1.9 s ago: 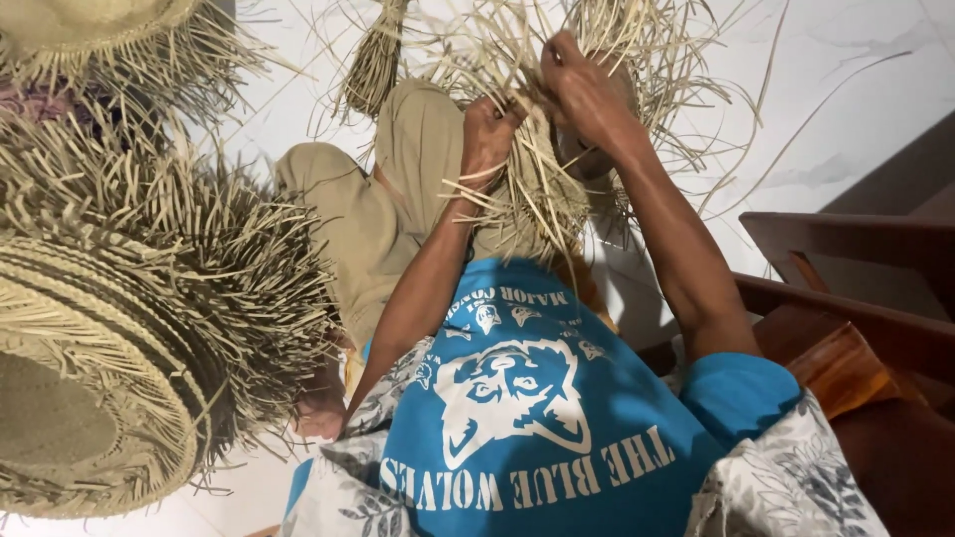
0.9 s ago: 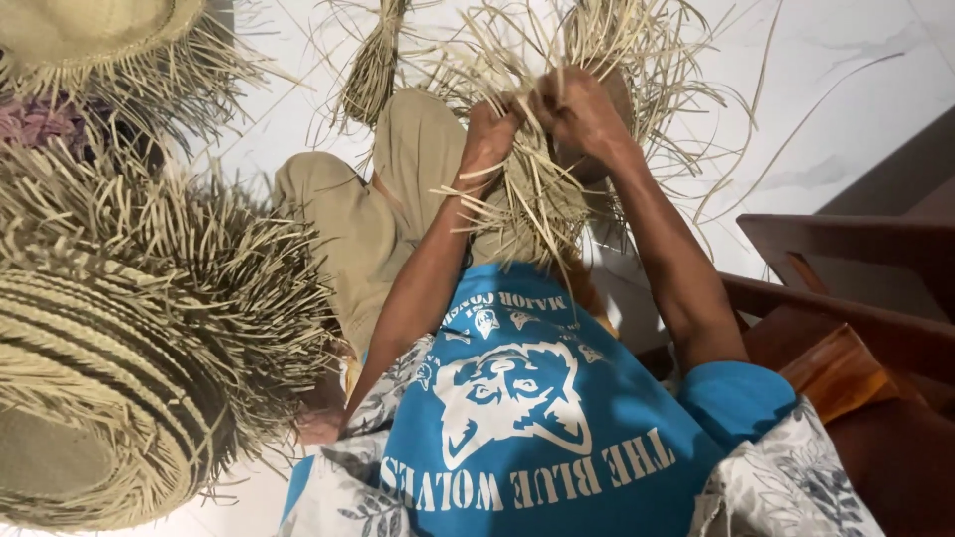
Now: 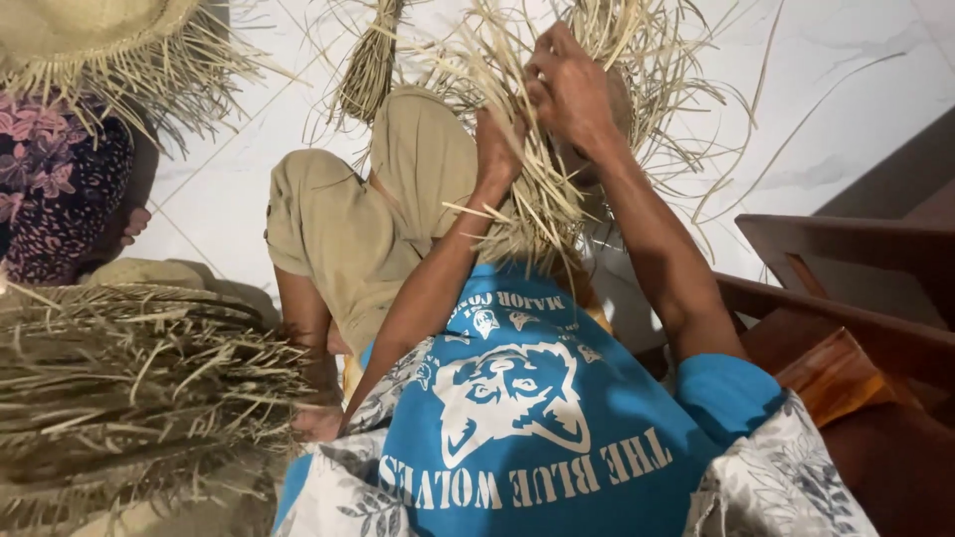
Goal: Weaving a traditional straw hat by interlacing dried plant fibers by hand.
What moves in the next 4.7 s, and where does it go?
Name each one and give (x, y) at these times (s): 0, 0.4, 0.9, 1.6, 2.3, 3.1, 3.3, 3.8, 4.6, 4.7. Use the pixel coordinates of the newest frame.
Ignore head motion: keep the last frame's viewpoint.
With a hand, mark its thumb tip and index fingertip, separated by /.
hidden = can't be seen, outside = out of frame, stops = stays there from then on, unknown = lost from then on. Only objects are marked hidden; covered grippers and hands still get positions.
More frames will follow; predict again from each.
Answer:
left hand: (532, 114)/(525, 112) (535, 105)/(493, 105) (535, 106)/(514, 126) (535, 106)/(511, 113) (533, 104)/(490, 111) (536, 102)/(505, 132) (537, 101)/(531, 99) (535, 98)/(513, 126) (536, 91)/(513, 111) (539, 86)/(485, 93)
right hand: (535, 86)/(532, 78) (550, 93)/(547, 91) (537, 93)/(540, 82) (533, 54)/(534, 58) (543, 73)/(545, 75) (544, 91)/(542, 90) (546, 76)/(531, 70) (534, 85)/(543, 86) (548, 107)/(544, 144) (560, 148)/(555, 178)

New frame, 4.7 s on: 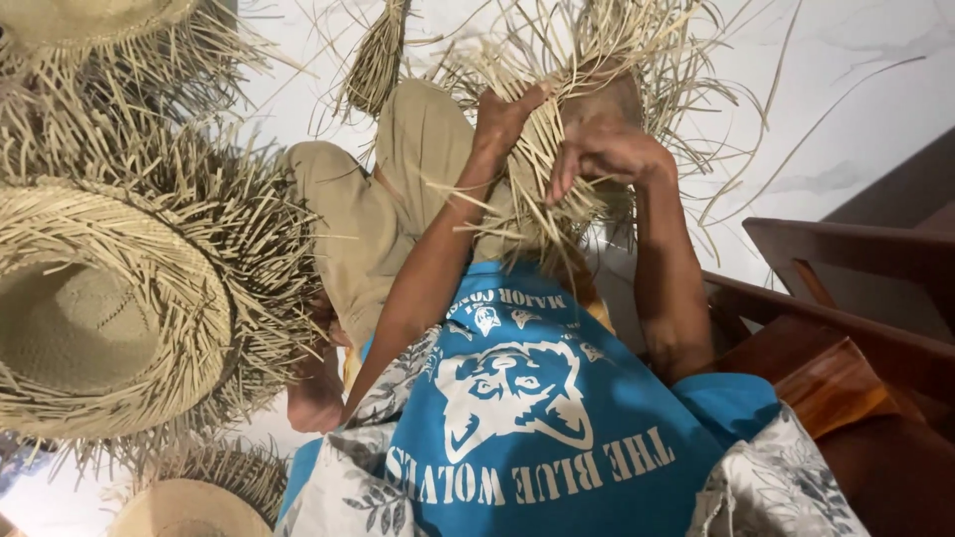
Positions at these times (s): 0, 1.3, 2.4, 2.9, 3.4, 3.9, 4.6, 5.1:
left hand: (553, 85)/(497, 91) (552, 98)/(526, 108) (544, 108)/(511, 115) (503, 126)/(495, 116) (502, 135)/(507, 132) (513, 130)/(512, 133) (514, 134)/(513, 123) (508, 120)/(513, 119)
right hand: (573, 147)/(567, 178) (566, 57)/(561, 66) (491, 186)/(475, 186) (479, 203)/(466, 200) (596, 112)/(545, 70) (539, 106)/(538, 95) (519, 118)/(522, 103) (522, 113)/(526, 101)

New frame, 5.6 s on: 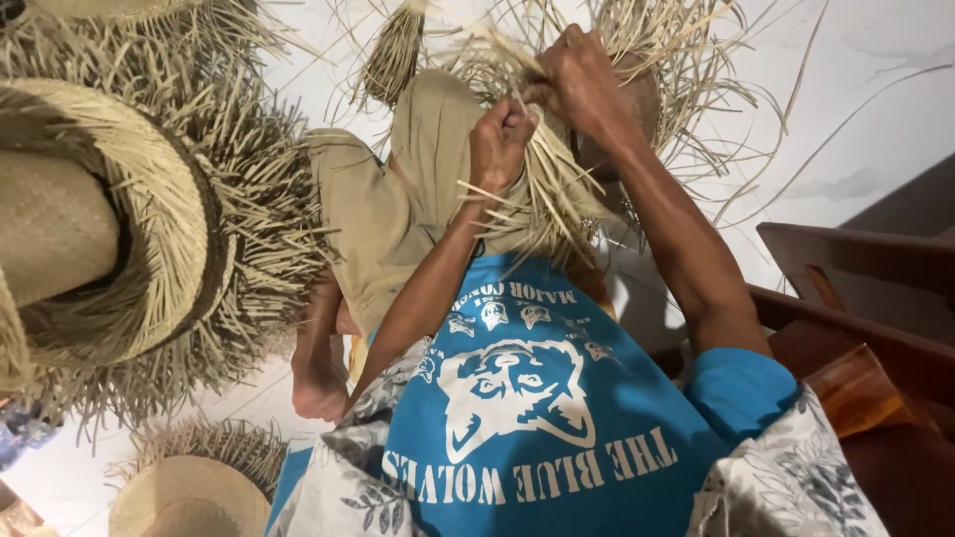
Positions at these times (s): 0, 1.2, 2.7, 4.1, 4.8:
left hand: (531, 120)/(524, 123) (531, 116)/(531, 108) (539, 102)/(527, 109) (554, 103)/(544, 111) (548, 106)/(541, 111)
right hand: (526, 91)/(534, 78) (541, 93)/(555, 108) (547, 105)/(554, 93) (567, 72)/(564, 73) (557, 65)/(558, 67)

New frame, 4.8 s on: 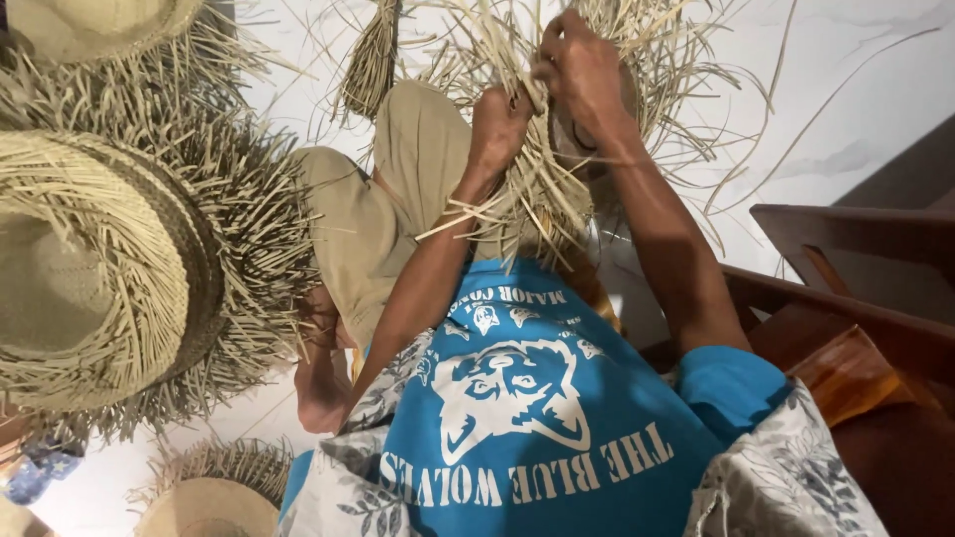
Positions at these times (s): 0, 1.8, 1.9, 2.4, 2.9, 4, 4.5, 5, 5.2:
partly woven straw hat: (569, 127) (571, 124) (570, 124) (569, 123) (566, 123) (572, 129) (569, 132) (543, 139) (543, 139)
tied bundle of straw fibers: (373, 58) (373, 58) (373, 58) (373, 58) (373, 58) (373, 59) (372, 29) (365, 49) (371, 52)
left hand: (533, 102)/(526, 107) (541, 91)/(535, 97) (537, 99)/(531, 109) (548, 82)/(527, 114) (527, 73)/(516, 87) (377, 111)/(326, 97) (374, 60)/(367, 43) (376, 93)/(357, 68) (381, 95)/(361, 72)
right hand: (539, 60)/(540, 63) (550, 68)/(560, 67) (556, 65)/(562, 66) (561, 67)/(544, 88) (545, 138)/(545, 180) (531, 180)/(554, 192) (544, 171)/(544, 192) (526, 86)/(515, 69) (471, 56)/(456, 49)

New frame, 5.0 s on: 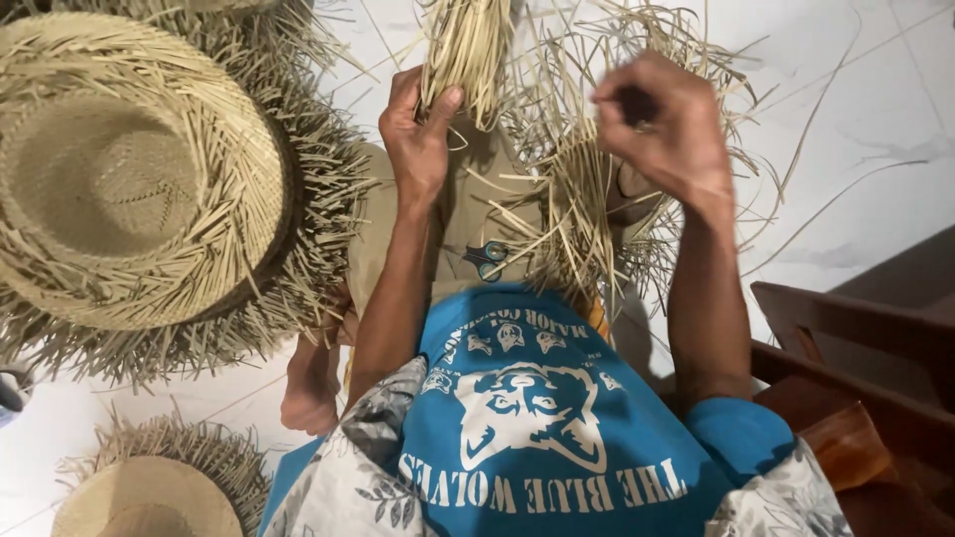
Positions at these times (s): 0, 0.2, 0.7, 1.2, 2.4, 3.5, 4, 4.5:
tied bundle of straw fibers: (467, 49) (473, 53) (465, 63) (476, 76) (491, 65) (492, 53) (481, 36) (466, 40)
left hand: (459, 92)/(445, 65) (463, 94)/(448, 70) (453, 98)/(437, 71) (453, 110)/(455, 76) (457, 104)/(463, 70) (452, 101)/(471, 85) (475, 68)/(461, 62) (399, 94)/(400, 83)
right hand: (601, 116)/(598, 98) (563, 78)/(553, 68) (479, 28)/(476, 7) (480, 46)/(474, 34) (501, 63)/(503, 69) (555, 5)/(564, 3) (530, 18)/outside (511, 27)/outside

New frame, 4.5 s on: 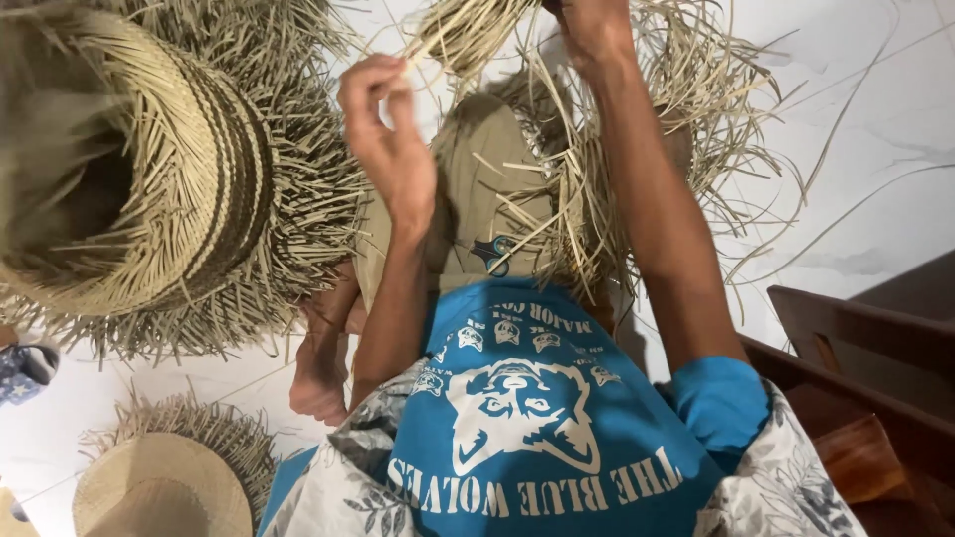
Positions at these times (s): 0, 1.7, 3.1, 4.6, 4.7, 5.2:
tied bundle of straw fibers: (475, 30) (456, 66) (427, 69) stops
small teal-handled scissors: (492, 252) (492, 252) hidden (572, 237) (591, 241) (690, 232)
single straw strand: hidden (525, 224) (521, 133) (583, 171) (595, 171) (689, 167)
left hand: (406, 87)/(406, 75) (435, 84)/(432, 62) (509, 140)/(520, 145) (538, 192)/(544, 188) (540, 197)/(546, 190) (496, 167)/(501, 170)
right hand: (521, 16)/outside (783, 190)/(746, 221) (468, 228)/(466, 213) (559, 192)/(562, 218) (582, 189)/(580, 212) (708, 182)/(699, 200)

